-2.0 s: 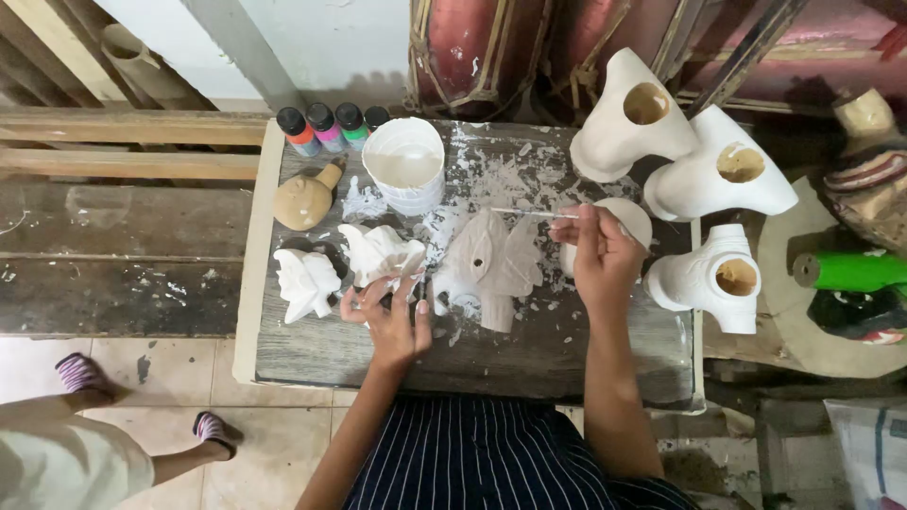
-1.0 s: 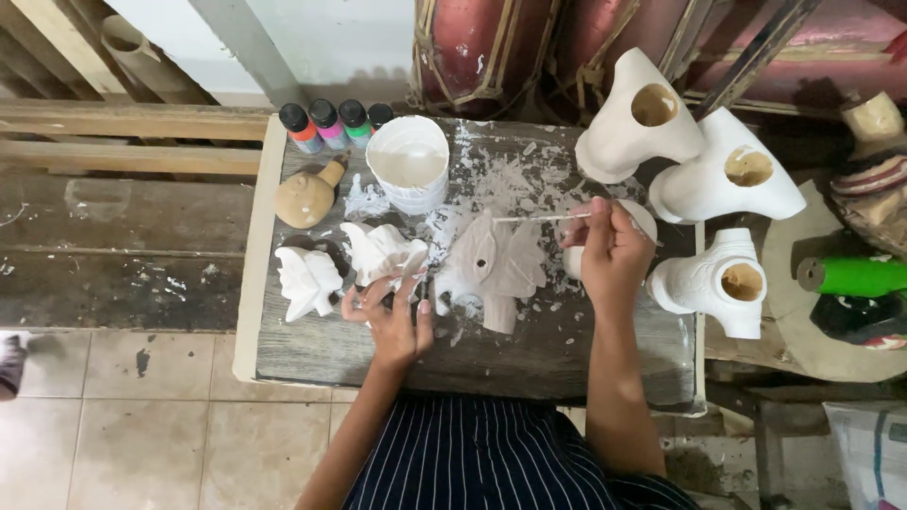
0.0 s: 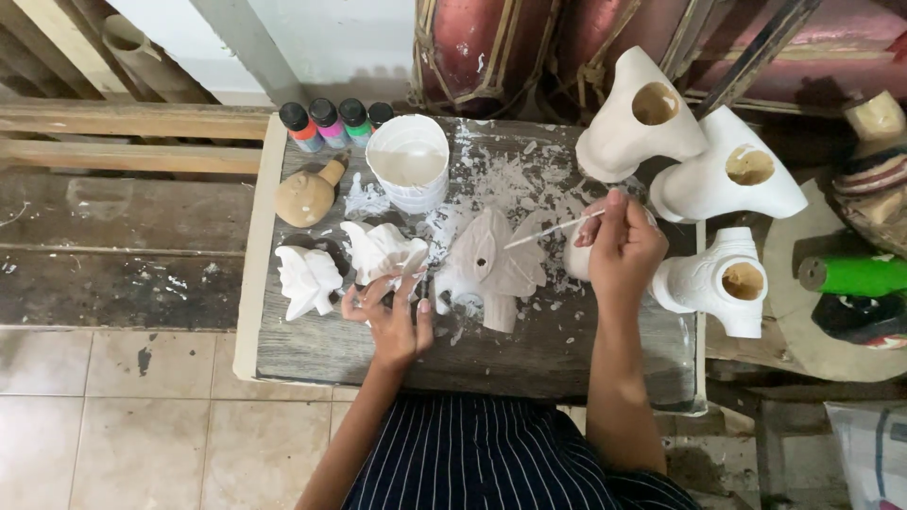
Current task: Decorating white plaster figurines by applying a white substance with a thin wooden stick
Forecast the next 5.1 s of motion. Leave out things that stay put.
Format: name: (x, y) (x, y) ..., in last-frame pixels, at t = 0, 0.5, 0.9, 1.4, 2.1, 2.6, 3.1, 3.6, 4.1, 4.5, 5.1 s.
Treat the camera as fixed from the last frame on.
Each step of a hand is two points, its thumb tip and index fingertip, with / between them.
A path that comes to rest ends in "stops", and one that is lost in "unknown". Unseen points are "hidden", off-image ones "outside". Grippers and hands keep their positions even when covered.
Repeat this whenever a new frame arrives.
thin white-coated wooden stick: (557, 228) (554, 210) (544, 205) (539, 202) (532, 205) (528, 216) (525, 235) (523, 228) (525, 215) (521, 215) (516, 229)
right hand: (618, 194)/(586, 215) (616, 188)/(582, 205) (606, 181)/(572, 198) (583, 178)/(556, 199) (577, 182)/(549, 199) (574, 191)/(548, 211) (568, 201)/(543, 222) (569, 200)/(542, 217) (576, 199)/(549, 212) (563, 197)/(537, 209) (553, 209)/(529, 224)

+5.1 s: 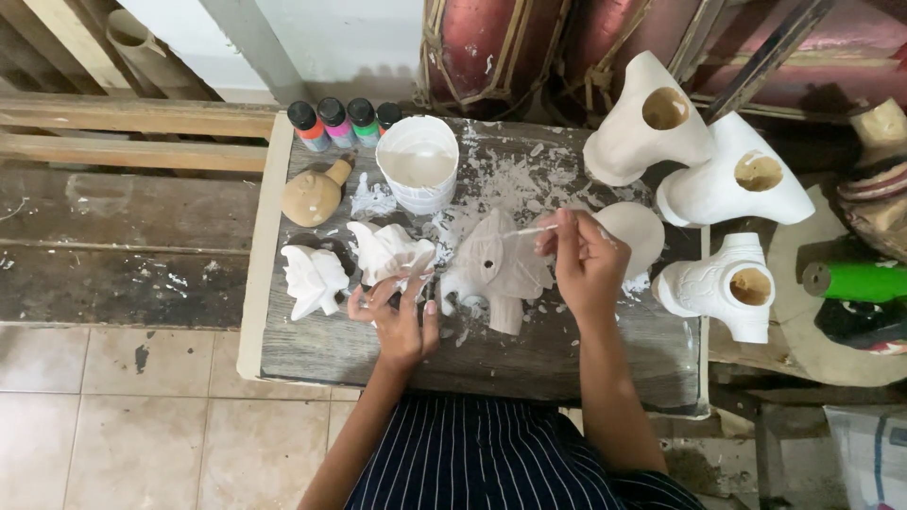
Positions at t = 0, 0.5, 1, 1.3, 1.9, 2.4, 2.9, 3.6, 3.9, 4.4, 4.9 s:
thin white-coated wooden stick: (527, 232) (516, 255) (518, 242) (510, 256) (528, 231) (535, 238) (533, 251) (540, 245) (546, 255) (542, 261) (524, 261)
right hand: (565, 213)/(540, 228) (550, 221)/(531, 242) (553, 218)/(529, 237) (541, 227)/(522, 247) (575, 219)/(547, 229) (581, 221)/(554, 235) (580, 220)/(554, 239) (599, 224)/(568, 238) (605, 228)/(574, 245) (600, 239)/(571, 253) (576, 253)/(547, 263)

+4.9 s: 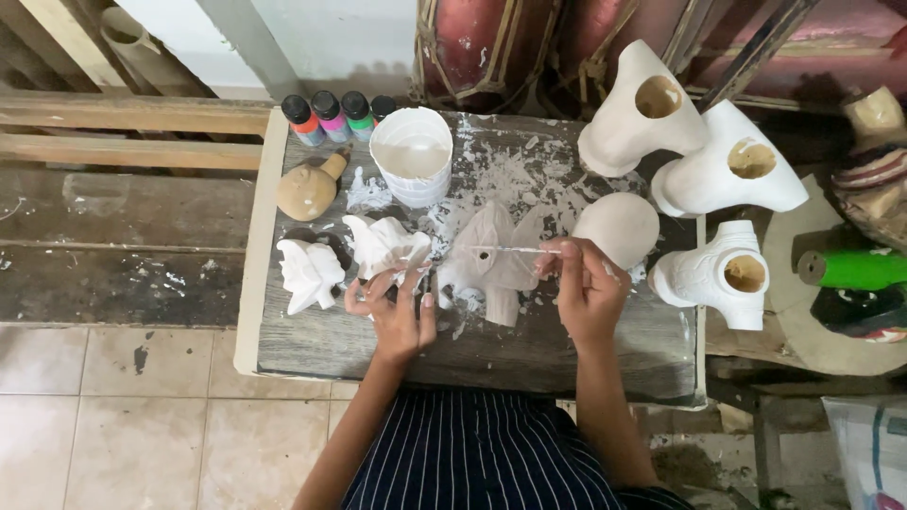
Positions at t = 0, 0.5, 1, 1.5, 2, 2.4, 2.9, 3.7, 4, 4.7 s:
thin white-coated wooden stick: (519, 249) (519, 276) (513, 263) (514, 261) (509, 258) (501, 258) (487, 253) (478, 259) (476, 266) (479, 283)
right hand: (570, 240)/(542, 251) (560, 244)/(537, 266) (558, 241)/(532, 258) (546, 242)/(526, 258) (543, 240)/(521, 255) (538, 240)/(517, 254) (530, 241)/(507, 254) (514, 245)/(495, 258) (509, 249)/(493, 264) (502, 254)/(489, 277)

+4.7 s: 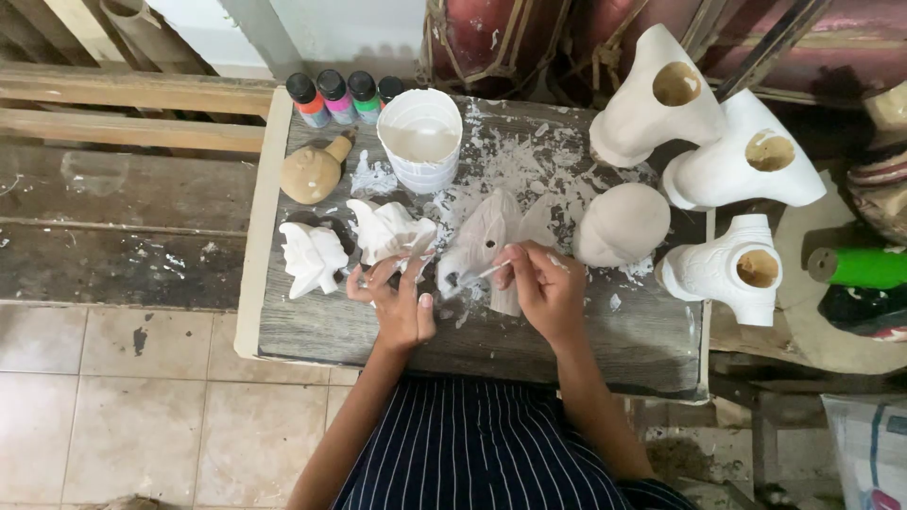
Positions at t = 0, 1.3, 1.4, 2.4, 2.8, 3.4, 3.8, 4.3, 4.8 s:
thin white-coated wooden stick: (486, 273) (550, 297) (546, 281) (567, 306) (572, 284) (578, 295) (580, 301) (577, 309) (575, 243)
right hand: (511, 244)/(497, 267) (596, 278)/(569, 293) (603, 276)/(573, 287) (635, 279)/(601, 294) (647, 284)/(613, 287) (652, 290)/(620, 296) (653, 289)/(621, 295) (647, 289)/(615, 301) (651, 242)/(618, 248)

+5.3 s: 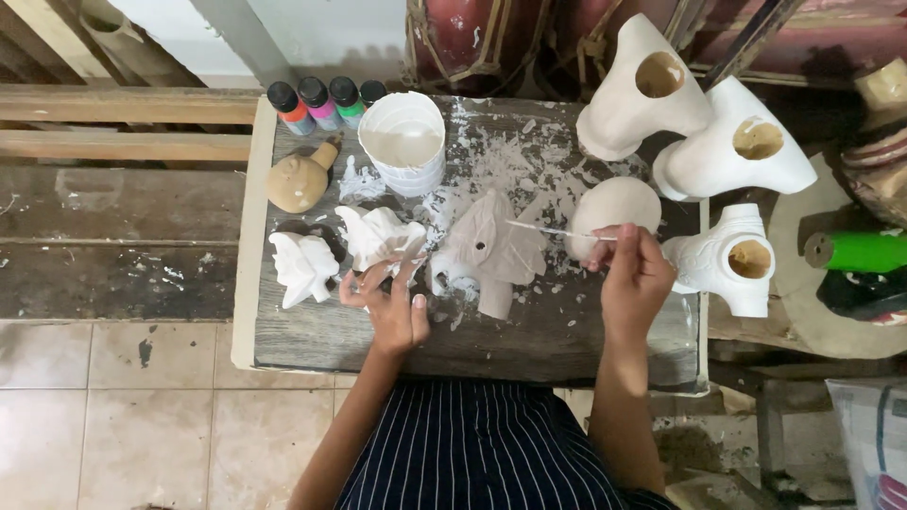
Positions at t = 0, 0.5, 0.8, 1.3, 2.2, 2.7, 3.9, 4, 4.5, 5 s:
thin white-coated wooden stick: (561, 232) (572, 225) (575, 245) (574, 275) (585, 255) (576, 268) (574, 259) (568, 281) (576, 260) (578, 273)
large grey-white carved figurine with small hole: (489, 248) (502, 259) stops
right hand: (636, 227)/(601, 242) (647, 229)/(613, 229) (654, 251)/(621, 250) (655, 261)/(619, 269) (658, 268)/(625, 269) (656, 272)/(624, 274) (650, 271)/(623, 267) (643, 272)/(612, 277) (654, 272)/(621, 269) (657, 274)/(627, 275)

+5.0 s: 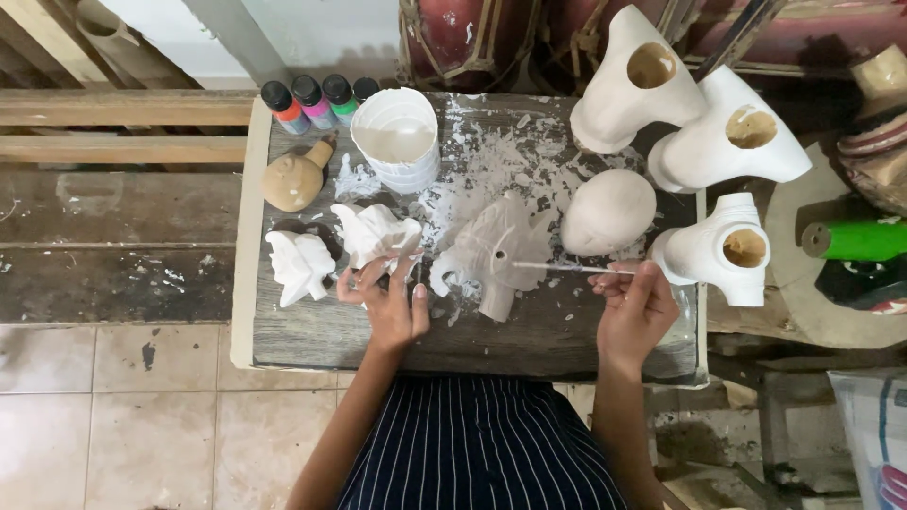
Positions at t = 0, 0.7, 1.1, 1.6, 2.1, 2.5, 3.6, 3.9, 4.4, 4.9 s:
thin white-coated wooden stick: (572, 268) (565, 229) (561, 245) (564, 249) (576, 230) (552, 255) (545, 235) (526, 270) (527, 266) (511, 247)
right hand: (650, 267)/(621, 270) (641, 236)/(611, 233) (632, 241)/(605, 242) (641, 244)/(609, 247) (654, 239)/(620, 237) (624, 240)/(591, 247) (619, 237)/(588, 236) (588, 248)/(561, 260) (591, 245)/(562, 256) (565, 236)/(542, 244)

